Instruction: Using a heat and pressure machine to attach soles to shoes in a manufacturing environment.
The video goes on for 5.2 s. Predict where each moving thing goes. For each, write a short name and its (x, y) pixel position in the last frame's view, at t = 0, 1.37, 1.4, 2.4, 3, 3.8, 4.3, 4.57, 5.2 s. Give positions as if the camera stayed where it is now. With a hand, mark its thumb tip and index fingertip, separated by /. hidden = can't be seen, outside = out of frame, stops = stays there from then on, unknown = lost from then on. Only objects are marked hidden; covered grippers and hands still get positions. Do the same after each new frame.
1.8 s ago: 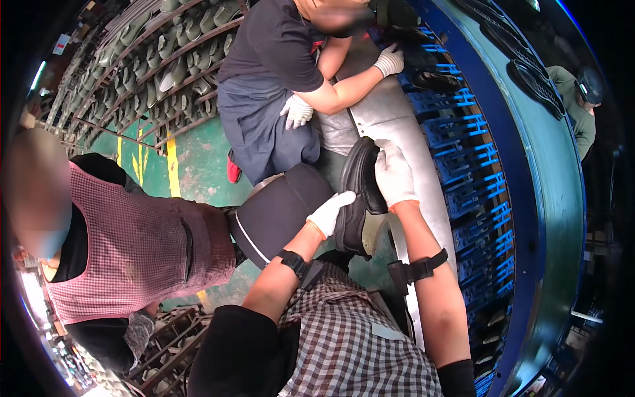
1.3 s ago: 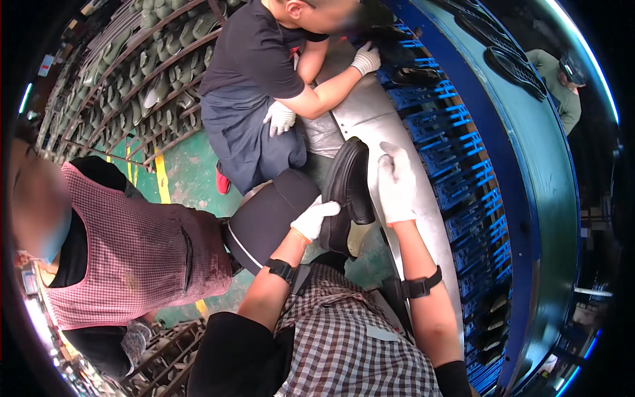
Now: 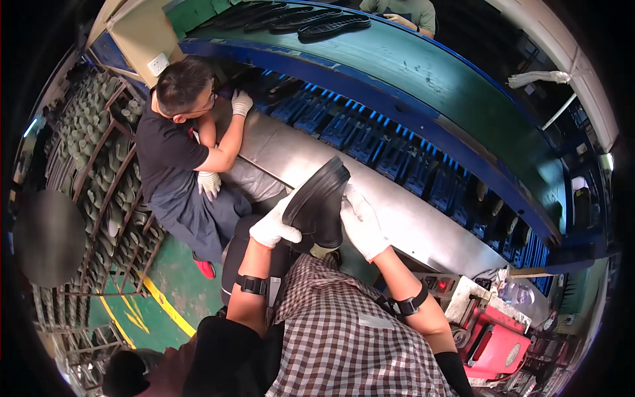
black shoe on green last: (319, 206) (331, 226) (331, 227) (343, 228) (420, 266) (451, 309) (455, 307) (463, 304) (463, 333)
left hand: (300, 243)/(314, 189) (308, 261)/(331, 211) (309, 262)/(331, 212) (326, 268)/(339, 206) (401, 278)/(421, 261) (438, 338)/(458, 305) (445, 328)/(465, 297) (452, 326)/(475, 293) (444, 360)/(487, 326)
right hand: (343, 204)/(334, 186) (360, 225)/(352, 205) (361, 225)/(353, 205) (365, 223)/(356, 203) (407, 295)/(407, 275) (454, 344)/(456, 319) (454, 336)/(460, 315) (461, 332)/(468, 311) (456, 351)/(466, 333)

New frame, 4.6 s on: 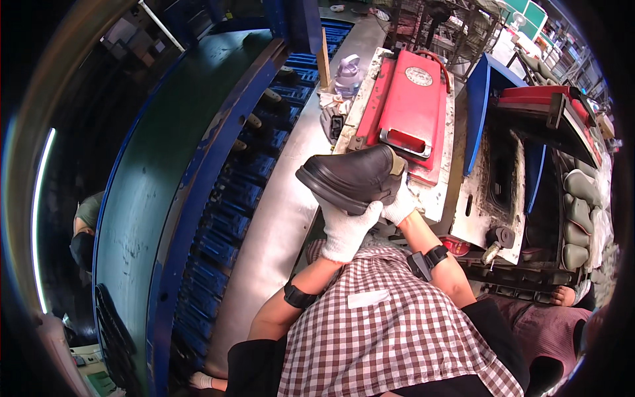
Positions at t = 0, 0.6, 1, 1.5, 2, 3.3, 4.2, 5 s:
black shoe on green last: (353, 178) (389, 172) (428, 192) (467, 200) (484, 210) (498, 220) (505, 220) (496, 234)
left hand: (375, 201)/(337, 173) (416, 207)/(378, 149) (434, 229)/(425, 169) (478, 214)/(470, 171) (486, 218)/(483, 187) (495, 232)/(494, 199) (492, 241)/(508, 194) (471, 244)/(498, 208)
right hand: (391, 162)/(365, 160) (413, 168)/(393, 154) (443, 203)/(429, 187) (458, 220)/(459, 196) (511, 214)/(503, 201) (519, 235)/(522, 223) (521, 237)/(521, 232) (493, 260)/(493, 247)

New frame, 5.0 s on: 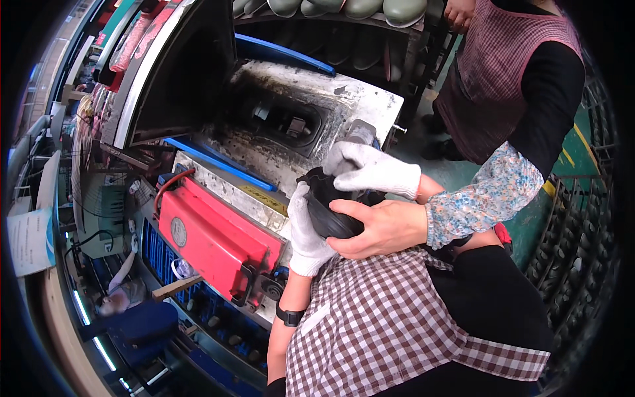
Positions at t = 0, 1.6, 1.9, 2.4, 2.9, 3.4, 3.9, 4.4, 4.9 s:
black shoe on green last: (333, 203) (279, 148) (288, 153) (373, 180) (404, 211) (407, 218) (396, 211) (349, 202) (284, 151)
left hand: (344, 224)/(301, 190) (287, 152)/(249, 132) (293, 172)/(266, 128) (346, 131)/(383, 144) (395, 155)/(418, 181) (400, 163)/(420, 188) (378, 156)/(398, 170) (322, 161)/(356, 162) (216, 192)/(220, 179)
right hand: (359, 239)/(341, 242) (267, 124)/(259, 111) (306, 149)/(301, 126) (389, 234)/(344, 223) (397, 265)/(365, 244) (401, 272)/(369, 251) (398, 265)/(363, 245) (362, 239)/(337, 232) (309, 156)/(294, 131)

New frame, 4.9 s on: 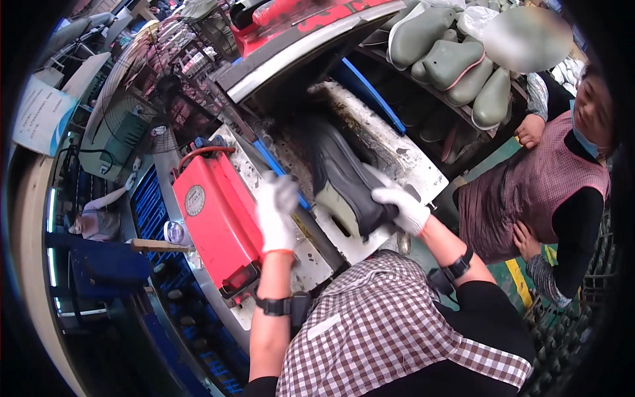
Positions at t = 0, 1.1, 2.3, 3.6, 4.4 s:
black shoe on green last: (347, 181) (341, 145) hidden hidden hidden
red press lid with white label: (308, 40) (305, 48) (338, 138) (322, 142) (322, 142)
red press lid with silver emblem: (218, 223) (218, 223) (218, 223) (218, 223) (210, 248)
metal press locking lever: (401, 206) (401, 206) (401, 206) (411, 197) (377, 228)
left hand: (265, 184)/(269, 174) (275, 22)/outside (359, 209)/(371, 189) (278, 269)/(269, 272) (279, 266)/(269, 265)
right hand: (373, 197)/(360, 167) (383, 157)/(392, 141) (424, 177)/(423, 173) (418, 169)/(426, 175) (300, 297)/(306, 286)

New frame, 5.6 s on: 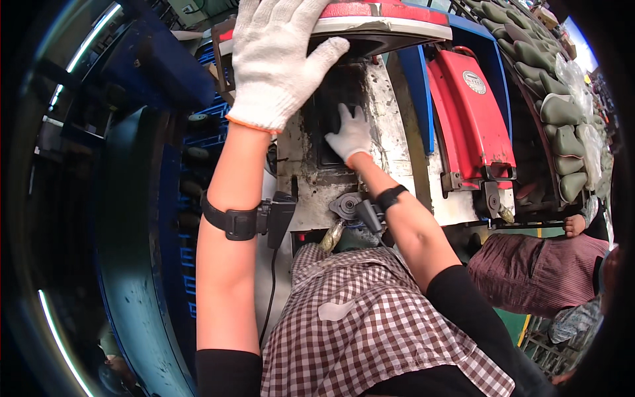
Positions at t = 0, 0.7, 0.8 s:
red press lid with silver emblem: (337, 25) (340, 44) (340, 44)
black shoe on green last: (339, 114) (420, 213) (423, 212)
left hand: (339, 48)/outside (423, 217)/(416, 160) (428, 219)/(422, 161)
right hand: (334, 135)/(346, 105) (397, 227)/(400, 200) (398, 226)/(404, 198)

